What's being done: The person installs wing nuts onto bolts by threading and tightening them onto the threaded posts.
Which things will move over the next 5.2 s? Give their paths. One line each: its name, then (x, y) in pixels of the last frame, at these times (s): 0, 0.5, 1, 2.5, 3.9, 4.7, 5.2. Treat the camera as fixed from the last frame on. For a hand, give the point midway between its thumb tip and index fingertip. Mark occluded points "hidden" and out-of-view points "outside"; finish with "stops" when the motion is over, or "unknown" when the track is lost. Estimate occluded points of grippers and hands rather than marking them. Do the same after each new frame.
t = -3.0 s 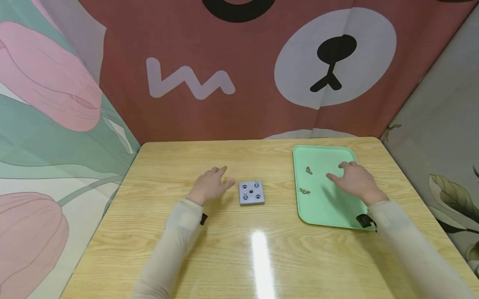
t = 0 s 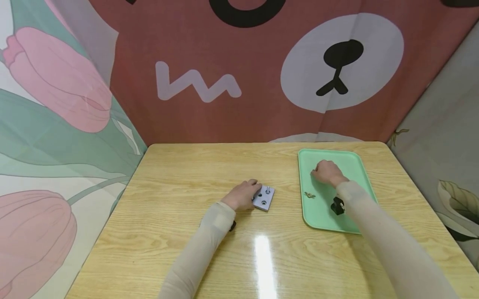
brass wing nut: (314, 171) (305, 168) (281, 181) (272, 187) stops
right hand: (319, 174) (309, 170) (283, 184) (272, 192) stops

